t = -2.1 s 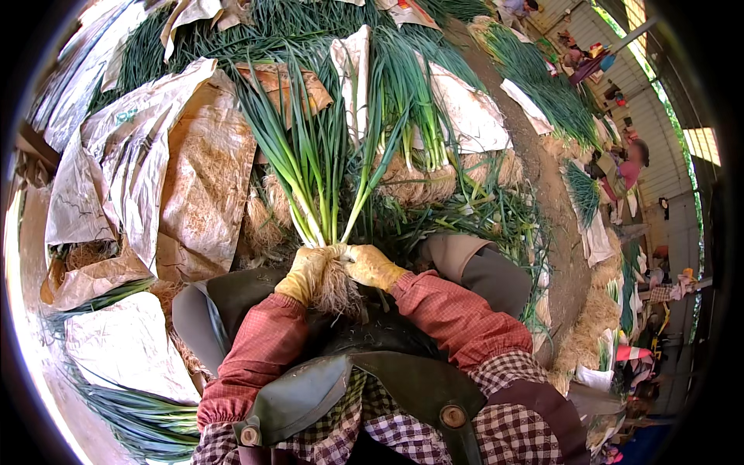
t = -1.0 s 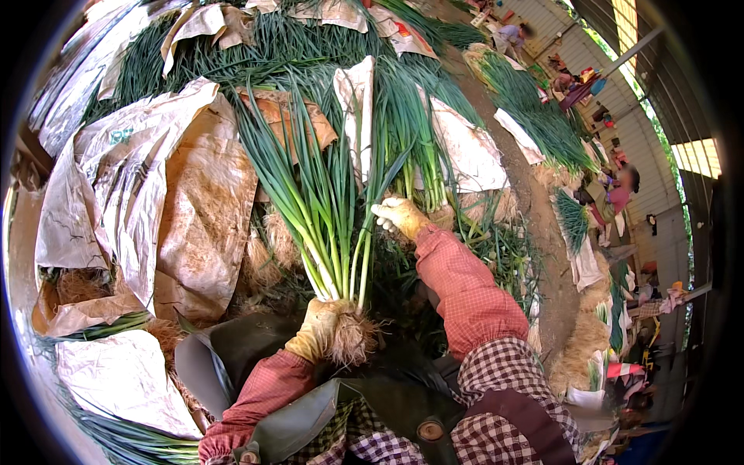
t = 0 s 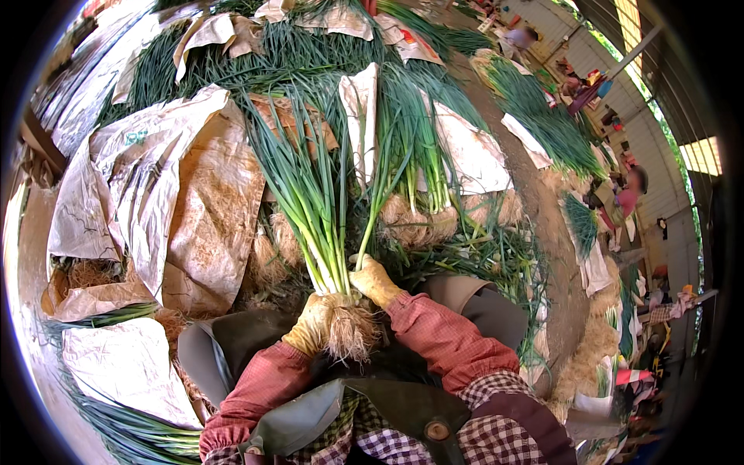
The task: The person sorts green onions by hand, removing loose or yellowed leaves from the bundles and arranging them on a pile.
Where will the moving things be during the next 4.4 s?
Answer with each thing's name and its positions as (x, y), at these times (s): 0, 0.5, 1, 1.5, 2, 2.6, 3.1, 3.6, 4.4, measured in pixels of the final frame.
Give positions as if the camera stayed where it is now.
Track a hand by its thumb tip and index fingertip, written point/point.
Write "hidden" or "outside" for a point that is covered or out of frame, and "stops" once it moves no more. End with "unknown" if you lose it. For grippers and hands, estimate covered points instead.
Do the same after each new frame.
large bunch of green onions: (323, 227) (320, 233) (301, 217) (299, 221) (299, 218) (315, 220) (315, 223) (293, 215) (306, 218)
left hand: (348, 300)/(353, 293) (348, 303)/(354, 294) (304, 289)/(320, 276) (332, 291)/(337, 285) (328, 285)/(336, 272) (331, 278)/(338, 278) (341, 287)/(350, 279) (326, 288)/(331, 280) (333, 281)/(339, 274)
right hand: (339, 271)/(353, 261) (335, 208)/(332, 202) (507, 186)/(508, 190) (338, 236)/(333, 234) (355, 247)/(353, 246) (338, 267)/(343, 266) (371, 277)/(373, 271) (419, 202)/(425, 199) (359, 228)/(346, 240)

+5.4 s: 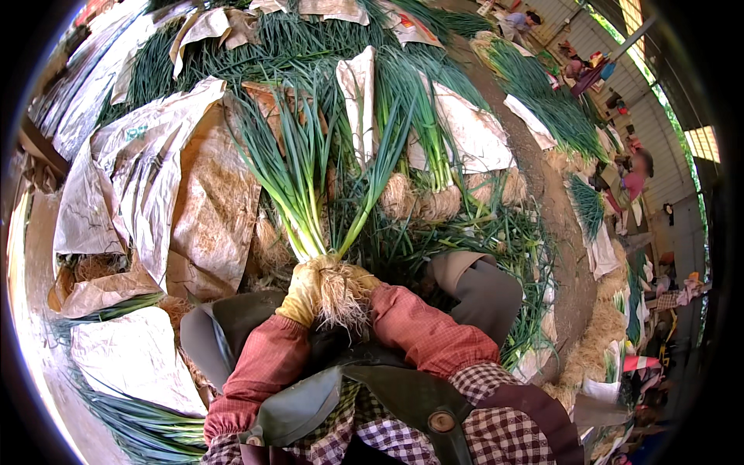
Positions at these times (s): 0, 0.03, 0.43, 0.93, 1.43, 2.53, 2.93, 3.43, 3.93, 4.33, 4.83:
large bunch of green onions: (305, 203) (304, 203) (303, 205) (289, 206) (290, 210) (279, 262) (222, 292) (348, 210) (432, 188) (420, 176) (436, 180)
left hand: (326, 259)/(332, 256) (327, 258)/(334, 255) (319, 258)/(330, 251) (311, 265)/(317, 266) (301, 271)/(310, 263) (303, 366)/(315, 345) (241, 381)/(256, 363) (330, 323)/(354, 280) (375, 280)/(374, 257) (178, 299)/(190, 309) (331, 290)/(326, 292)
right hand: (330, 265)/(320, 268) (331, 267)/(320, 268) (387, 205)/(381, 186) (338, 290)/(344, 286) (349, 301)/(343, 282) (318, 210)/(323, 205) (462, 156)/(473, 148) (411, 189)/(320, 176) (466, 134)/(448, 128) (467, 135)/(454, 133) (462, 133)/(448, 133)

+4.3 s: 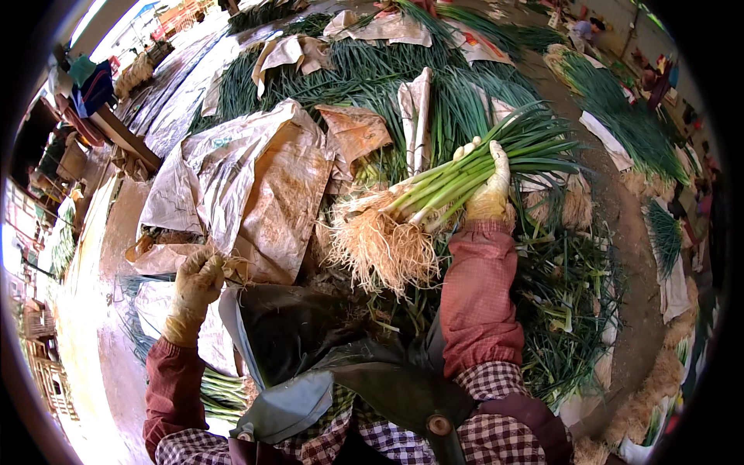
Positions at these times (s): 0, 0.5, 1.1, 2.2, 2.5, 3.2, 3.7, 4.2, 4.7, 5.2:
large bunch of green onions: (448, 186) (445, 186) (437, 183) (447, 192) (438, 191) (168, 201) (175, 393) (197, 378) (188, 391) (188, 391)
left hand: (221, 256)/(228, 266) (331, 269)/(329, 272) (391, 240)/(399, 219) (339, 253)/(340, 234) (334, 208)/(329, 200) (155, 228)/(155, 196) (202, 403)/(191, 412) (190, 356)/(174, 359) (368, 220)/(362, 197) (370, 245)/(371, 233)
right hand: (493, 143)/(479, 143) (488, 142)/(474, 143) (455, 145)/(443, 148) (478, 146)/(472, 147) (466, 147)/(460, 147) (452, 154)/(439, 164) (418, 202)/(409, 203) (401, 297)/(400, 276) (555, 314)/(565, 316) (483, 208)/(498, 199)

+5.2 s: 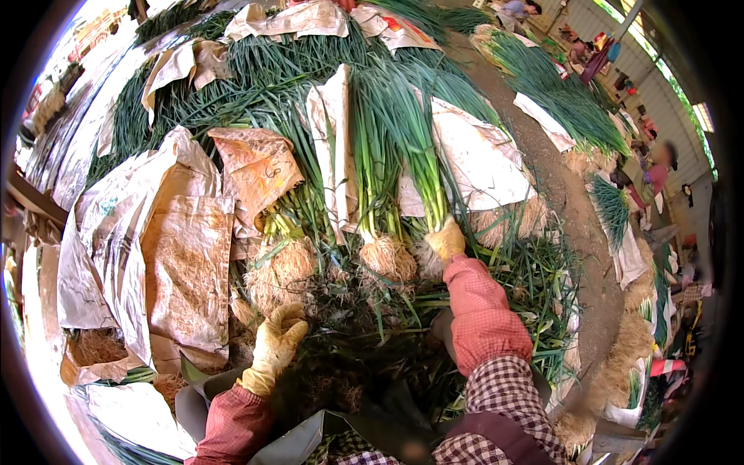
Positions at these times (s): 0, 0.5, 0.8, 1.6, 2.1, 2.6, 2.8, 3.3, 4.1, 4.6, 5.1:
small bunch of green onions: (430, 186) (267, 260) (267, 256) (239, 312) (254, 292) (271, 286) (258, 290) (259, 295) (270, 291) (237, 301) (233, 307)
left hand: (303, 326)/(300, 308) (296, 304)/(297, 299) (293, 314)/(292, 305) (276, 356)/(279, 349) (299, 338)/(286, 330) (323, 343)/(324, 339) (323, 350)/(318, 344) (293, 335)/(286, 332) (304, 355)/(310, 353) (287, 353)/(291, 350) (274, 337)/(293, 342)
right hand: (428, 235)/(443, 219) (307, 315)/(329, 280) (315, 284)/(313, 274) (268, 327)/(270, 331) (333, 349)/(338, 346) (298, 330)/(307, 333) (282, 346)/(292, 340) (409, 379)/(423, 377) (298, 302)/(311, 285) (494, 103)/(481, 117) (288, 356)/(285, 342)

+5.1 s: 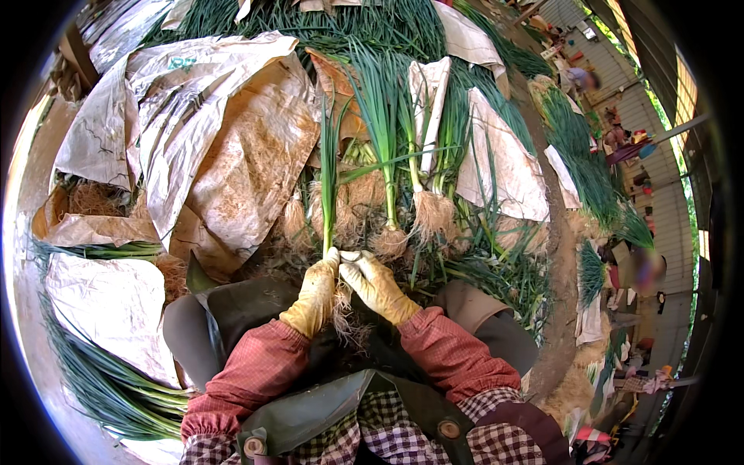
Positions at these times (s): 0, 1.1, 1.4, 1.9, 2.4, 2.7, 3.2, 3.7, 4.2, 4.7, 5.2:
small bunch of green onions: (329, 198) (349, 194) (341, 197) (358, 200) (349, 209) (340, 207) (355, 205) (375, 197) (351, 191) (334, 210) (330, 211)
left hand: (332, 248)/(349, 258) (364, 269)/(356, 257) (353, 266)/(339, 258) (360, 268)/(353, 254) (357, 264)/(354, 260) (347, 259)/(348, 261) (366, 268)/(365, 261) (380, 262)/(376, 260) (371, 258)/(366, 253) (366, 272)/(365, 270) (354, 265)/(349, 263)
right hand: (345, 268)/(344, 255) (350, 227)/(356, 229) (435, 246)/(431, 248) (359, 254)/(362, 248) (352, 243)/(351, 250) (384, 227)/(379, 233) (373, 223)/(379, 228) (380, 210)/(385, 217) (477, 219)/(471, 223) (362, 230)/(362, 231) (423, 211)/(419, 209)

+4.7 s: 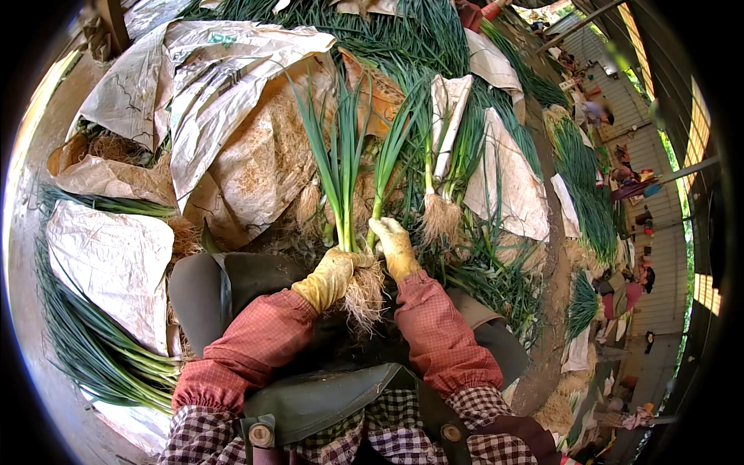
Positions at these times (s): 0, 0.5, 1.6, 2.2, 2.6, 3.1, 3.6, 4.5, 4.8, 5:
small bunch of green onions: (349, 198) (344, 198) (357, 200) (346, 190) (362, 205) (366, 196) (353, 197) (347, 197) (372, 202) (375, 186)
left hand: (372, 259)/(372, 257) (360, 252)/(356, 250) (363, 246)/(366, 249) (359, 249)/(362, 245) (371, 257)/(374, 255) (374, 255)/(379, 255) (360, 253)/(362, 255) (347, 252)/(351, 252) (378, 267)/(387, 272) (361, 250)/(374, 250)
right hand: (372, 221)/(371, 223) (433, 206)/(430, 203) (360, 269)/(362, 264) (367, 247)/(367, 245) (378, 227)/(376, 229) (411, 213)/(410, 216) (358, 253)/(353, 255) (367, 275)/(366, 269) (401, 202)/(399, 191) (504, 163)/(500, 161)

